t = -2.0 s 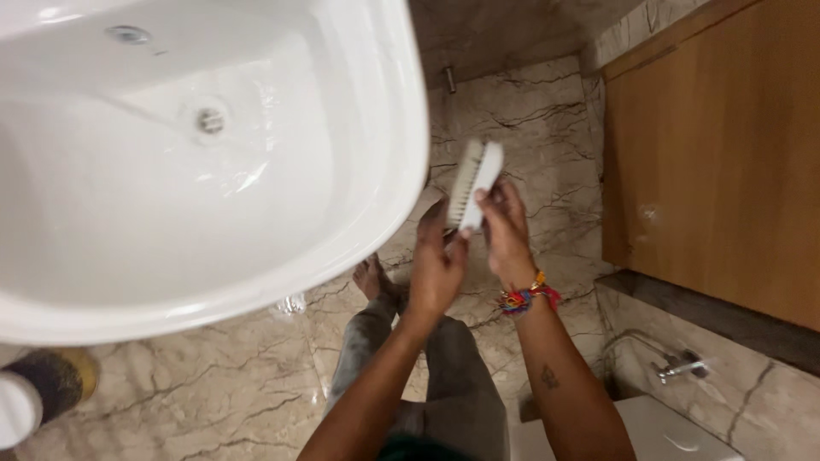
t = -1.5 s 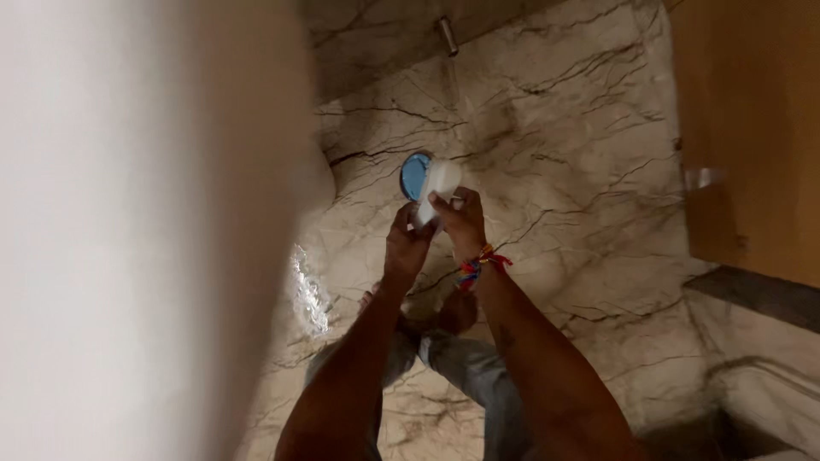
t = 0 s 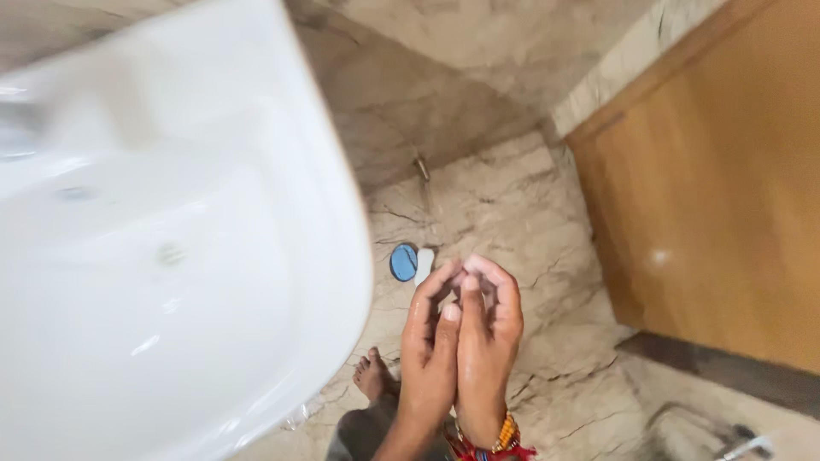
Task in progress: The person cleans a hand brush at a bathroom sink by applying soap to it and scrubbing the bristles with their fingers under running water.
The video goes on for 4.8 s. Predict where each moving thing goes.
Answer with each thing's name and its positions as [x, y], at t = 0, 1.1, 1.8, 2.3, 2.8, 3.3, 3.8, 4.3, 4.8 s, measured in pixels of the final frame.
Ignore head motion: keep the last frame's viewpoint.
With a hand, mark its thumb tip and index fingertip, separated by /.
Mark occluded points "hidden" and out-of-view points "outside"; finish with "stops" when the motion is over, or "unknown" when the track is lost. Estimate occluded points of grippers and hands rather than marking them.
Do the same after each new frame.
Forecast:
left hand: [451, 304]/[450, 268] outside outside outside unknown
right hand: [470, 280]/[471, 262] outside outside outside outside outside outside outside outside

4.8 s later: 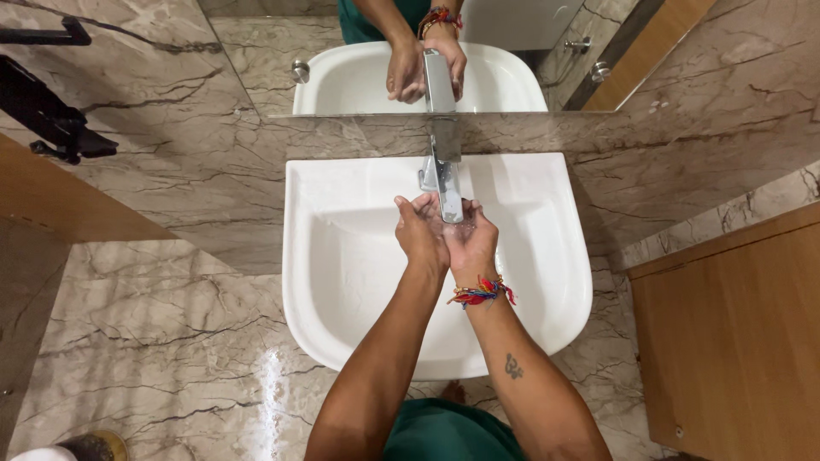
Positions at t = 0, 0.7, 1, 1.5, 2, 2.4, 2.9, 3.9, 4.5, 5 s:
left hand: [397, 201]/[426, 199] [402, 218]/[432, 217] [413, 231]/[445, 221] [401, 236]/[426, 226] [397, 209]/[428, 206] [399, 210]/[430, 208] [402, 233]/[438, 233] [389, 211]/[422, 208] [387, 216]/[419, 214] [386, 213]/[416, 202]
right hand: [478, 204]/[470, 204] [478, 220]/[469, 223] [498, 230]/[488, 222] [480, 219]/[474, 218] [475, 207]/[469, 210] [470, 209]/[464, 209] [486, 243]/[484, 243] [466, 217]/[461, 210] [462, 224]/[453, 217] [461, 224]/[449, 212]

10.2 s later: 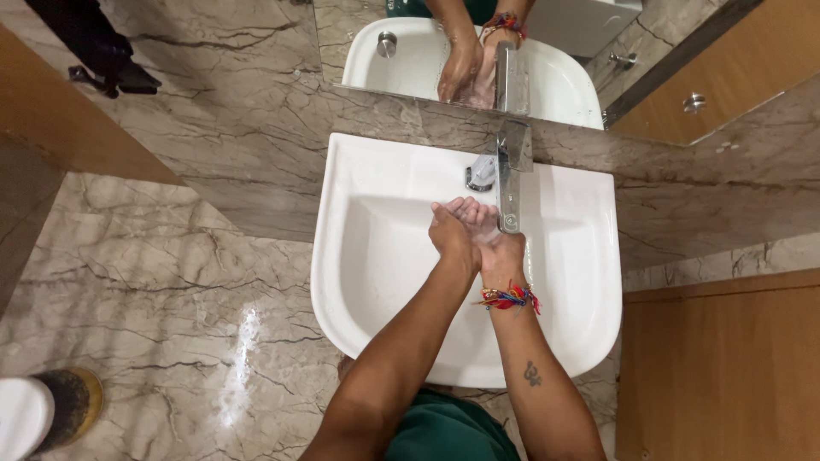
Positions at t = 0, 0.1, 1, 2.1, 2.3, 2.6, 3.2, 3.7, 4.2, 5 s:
left hand: [433, 205]/[459, 199] [424, 206]/[447, 193] [445, 193]/[442, 161] [406, 167]/[395, 136] [407, 168]/[381, 139] [425, 183]/[430, 155] [377, 220]/[357, 185] [464, 227]/[472, 223] [448, 210]/[475, 219] [458, 203]/[487, 196]
right hand: [504, 212]/[495, 208] [508, 209]/[489, 198] [497, 195]/[472, 178] [503, 193]/[480, 175] [494, 207]/[474, 188] [495, 200]/[467, 179] [502, 207]/[485, 205] [488, 205]/[474, 223] [492, 225]/[491, 219] [518, 211]/[514, 197]

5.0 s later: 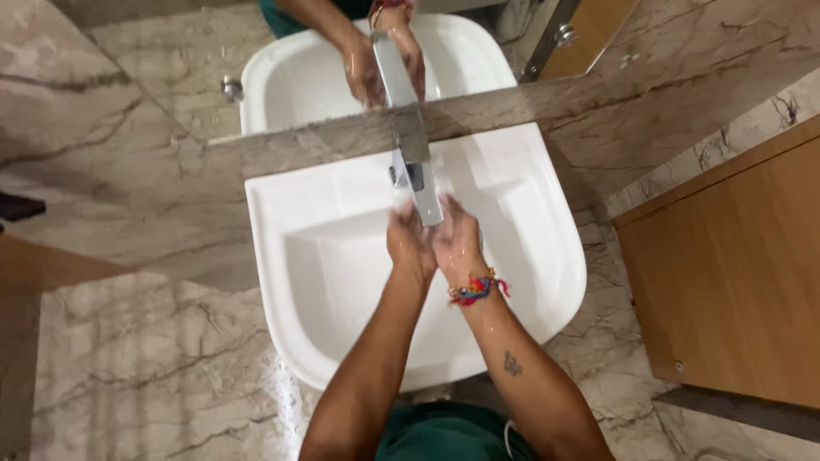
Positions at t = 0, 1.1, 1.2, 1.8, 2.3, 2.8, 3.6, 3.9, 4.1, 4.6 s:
left hand: [391, 210]/[419, 192] [400, 192]/[420, 177] [404, 195]/[420, 181] [398, 185]/[418, 174] [405, 181]/[424, 171] [407, 174]/[433, 164] [402, 165]/[435, 160] [403, 168]/[430, 162] [401, 167]/[433, 163] [412, 184]/[434, 177]
right hand: [452, 199]/[443, 186] [472, 175]/[483, 139] [481, 182]/[506, 149] [467, 182]/[485, 154] [450, 184]/[474, 152] [444, 175]/[473, 152] [441, 165]/[477, 148] [470, 147]/[510, 130] [472, 170]/[516, 166] [491, 224]/[543, 219]

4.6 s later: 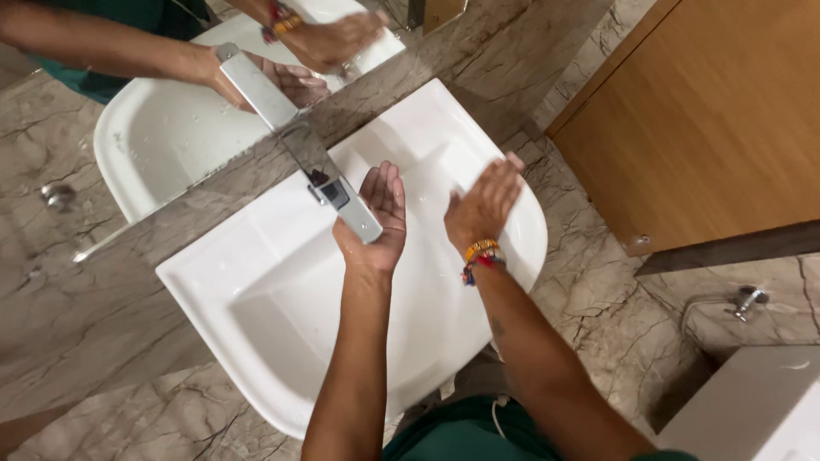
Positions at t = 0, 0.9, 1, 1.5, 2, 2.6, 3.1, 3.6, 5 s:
left hand: [359, 191]/[377, 172] [331, 235]/[358, 197] [332, 217]/[349, 194] [313, 256]/[331, 222] [327, 225]/[348, 195] [327, 249]/[347, 230] [317, 255]/[321, 220] [321, 255]/[342, 226] [313, 275]/[329, 242]
right hand: [453, 189]/[500, 160] [398, 188]/[382, 185] [412, 171]/[401, 167] [376, 200]/[368, 202] [403, 180]/[384, 175] [394, 198]/[368, 208] [399, 194]/[373, 194] [393, 208]/[380, 206] [374, 212]/[362, 211]

